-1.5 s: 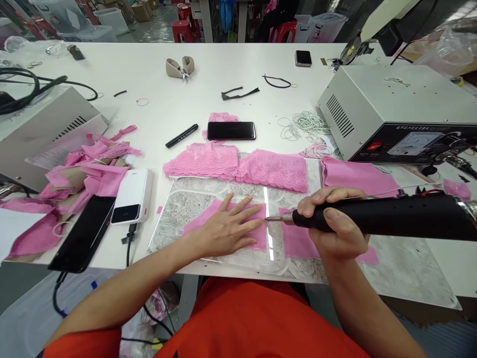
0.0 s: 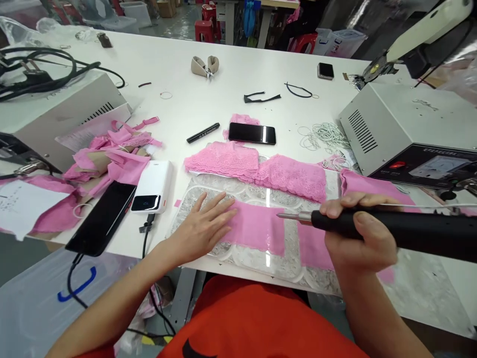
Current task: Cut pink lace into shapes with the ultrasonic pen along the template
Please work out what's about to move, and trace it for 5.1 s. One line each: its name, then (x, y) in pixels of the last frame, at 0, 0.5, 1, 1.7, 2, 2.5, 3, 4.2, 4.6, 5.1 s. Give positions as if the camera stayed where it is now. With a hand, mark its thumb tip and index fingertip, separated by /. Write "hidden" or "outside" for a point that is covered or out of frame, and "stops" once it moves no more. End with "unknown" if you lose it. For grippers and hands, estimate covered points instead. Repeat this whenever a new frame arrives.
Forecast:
black ultrasonic cutting pen: (391, 228) (356, 215) (357, 213) (333, 204) (313, 202) (291, 200) (286, 200) (253, 218) (269, 211) (470, 230)
left hand: (226, 225)/(237, 212) (220, 229)/(230, 218) (221, 232)/(229, 218) (217, 242)/(226, 225) (211, 251)/(219, 231) (207, 256)/(216, 235) (208, 258)/(215, 237) (201, 267)/(209, 245) (195, 263)/(207, 243) (268, 266)/(278, 255)
right hand: (353, 215)/(364, 208) (321, 204)/(331, 197) (316, 201)/(326, 196) (296, 194)/(304, 191) (282, 194)/(290, 188) (257, 195)/(266, 189) (256, 195)/(268, 191) (225, 214)/(230, 207) (217, 212)/(229, 208) (416, 213)/(419, 202)

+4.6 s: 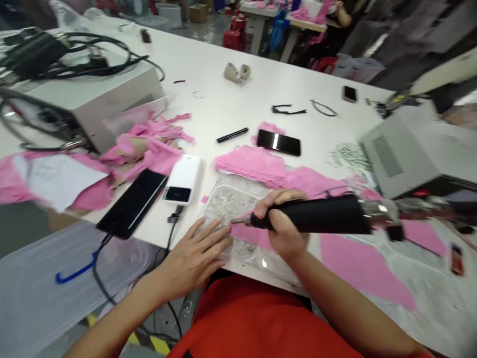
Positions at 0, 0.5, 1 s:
black ultrasonic cutting pen: (328, 215) outside outside
left hand: (221, 258)/(233, 241) (295, 272)/(305, 263) (327, 262)/(334, 249)
right hand: (267, 210)/(279, 207) (465, 238)/(467, 228) (466, 235)/(460, 225)

